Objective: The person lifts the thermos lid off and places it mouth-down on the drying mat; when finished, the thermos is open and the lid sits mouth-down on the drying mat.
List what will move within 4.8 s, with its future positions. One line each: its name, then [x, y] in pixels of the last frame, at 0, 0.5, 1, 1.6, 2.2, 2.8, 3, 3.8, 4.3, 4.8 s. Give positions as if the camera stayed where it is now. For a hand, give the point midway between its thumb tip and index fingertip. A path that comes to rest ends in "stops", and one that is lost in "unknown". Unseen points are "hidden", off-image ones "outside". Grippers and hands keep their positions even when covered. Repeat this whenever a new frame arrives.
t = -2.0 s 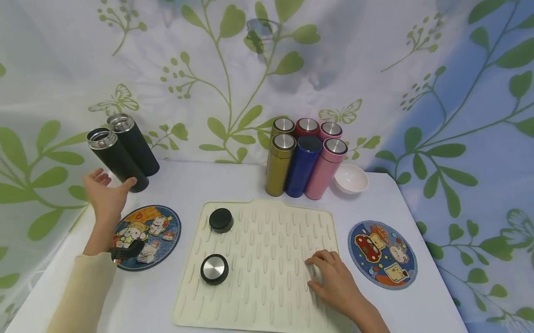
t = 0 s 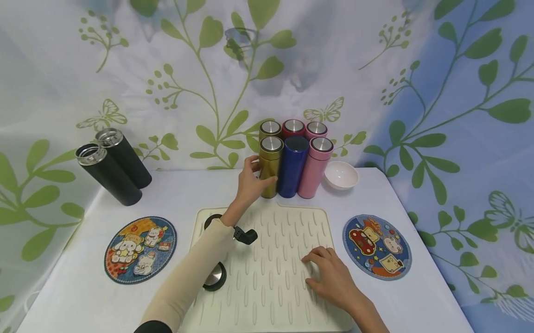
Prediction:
gold thermos body: [270, 171] [266, 175] [252, 181] [234, 184] [200, 205] [210, 237] [221, 246] [214, 261] [205, 272] [209, 265]
gold thermos lid with steel top: [271, 146] [264, 154] [232, 168] [197, 164] [160, 175] [234, 220] [252, 234] [268, 258] [255, 262] [262, 260]
left hand: [271, 166] [270, 172] [254, 181] [232, 181] [202, 195] [225, 234] [233, 244] [241, 264] [232, 271] [238, 264]
right hand: [309, 273] [309, 272] [309, 273] [309, 271] [309, 272] [303, 265] [289, 251] [257, 259] [247, 263] [255, 262]

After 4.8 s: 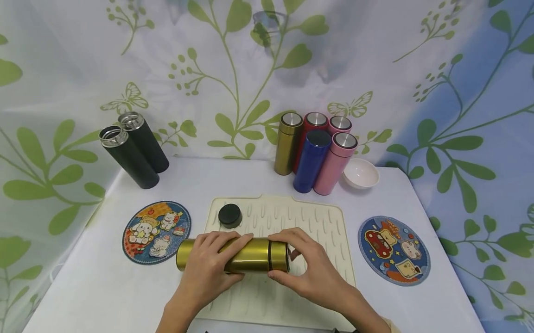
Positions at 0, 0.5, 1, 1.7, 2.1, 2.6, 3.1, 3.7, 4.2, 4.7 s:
gold thermos body: [224, 255] [227, 256] [225, 256] [222, 262] [222, 258] [211, 254] [195, 232] [186, 229] stops
gold thermos lid with steel top: [279, 256] [284, 258] [282, 253] [275, 256] [271, 252] [287, 240] [285, 232] [269, 216] [263, 211] [263, 212]
left hand: [253, 257] [256, 258] [253, 256] [247, 264] [242, 262] [225, 255] [208, 234] [196, 230] stops
right hand: [272, 257] [278, 249] [275, 260] [274, 264] [269, 259] [284, 244] [285, 234] [269, 216] [263, 211] [264, 212]

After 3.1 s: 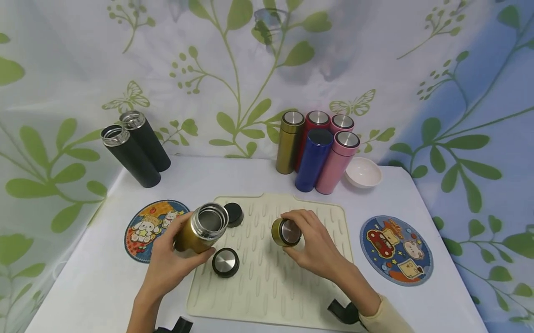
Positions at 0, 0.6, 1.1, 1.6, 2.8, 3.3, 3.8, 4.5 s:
gold thermos body: [196, 232] [186, 229] [189, 230] [189, 230] [175, 213] [165, 182] [165, 160] [168, 150]
gold thermos lid with steel top: [286, 232] [271, 216] [264, 210] stops
left hand: [209, 234] [197, 229] [198, 230] [199, 230] [181, 206] [167, 177] [166, 154] [166, 145]
right hand: [287, 234] [271, 215] [264, 210] [265, 211] [316, 239] [330, 263] stops

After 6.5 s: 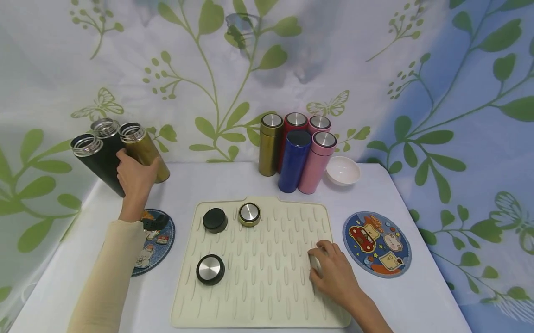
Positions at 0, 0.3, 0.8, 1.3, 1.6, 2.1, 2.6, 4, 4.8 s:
gold thermos body: [269, 150] [269, 150] [269, 150] [269, 150] [269, 150] [270, 150] [266, 152] [213, 212] [223, 259]
gold thermos lid with steel top: [271, 123] [271, 123] [271, 123] [271, 123] [271, 123] [272, 123] [266, 128] [215, 197] [259, 269]
left hand: [143, 152] [157, 159] [215, 157] [251, 152] [260, 149] [272, 142] [270, 142] [233, 197] [247, 262]
right hand: [316, 262] [314, 262] [315, 262] [315, 263] [316, 262] [317, 262] [316, 262] [314, 263] [280, 263]

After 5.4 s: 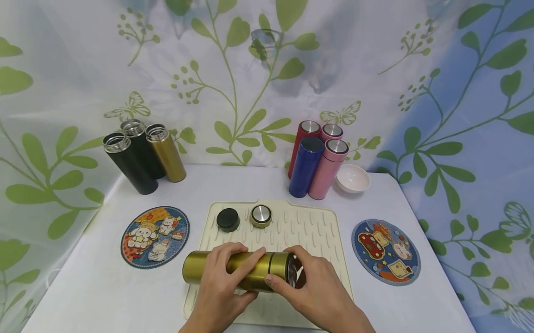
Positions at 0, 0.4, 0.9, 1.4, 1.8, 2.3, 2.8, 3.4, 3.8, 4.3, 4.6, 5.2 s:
gold thermos body: [227, 268] [226, 270] [230, 269] [229, 251] [232, 249] [231, 251] [232, 251] [234, 253] [235, 256] [237, 260] [238, 261] [217, 246]
gold thermos lid with steel top: [283, 270] [282, 269] [278, 270] [282, 249] [286, 250] [283, 252] [284, 252] [285, 251] [282, 255] [282, 257] [280, 256] [313, 233]
left hand: [265, 272] [265, 271] [263, 270] [265, 252] [268, 251] [265, 252] [267, 252] [269, 252] [268, 256] [267, 258] [265, 261] [234, 246]
right hand: [277, 268] [275, 269] [269, 269] [275, 245] [278, 246] [278, 240] [274, 252] [279, 260] [280, 265] [282, 263] [279, 265] [310, 233]

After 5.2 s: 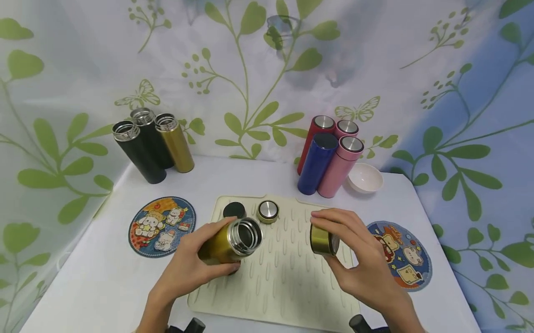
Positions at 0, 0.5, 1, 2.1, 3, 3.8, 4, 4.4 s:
gold thermos body: [223, 244] [209, 230] [208, 228] [206, 230] [195, 197] [166, 163] stops
gold thermos lid with steel top: [324, 239] [295, 238] [276, 248] [264, 256] stops
left hand: [240, 245] [224, 232] [221, 229] [219, 229] [196, 187] [163, 152] [164, 151] [162, 162]
right hand: [321, 239] [293, 241] [275, 248] [264, 257] [304, 252] [323, 258] stops

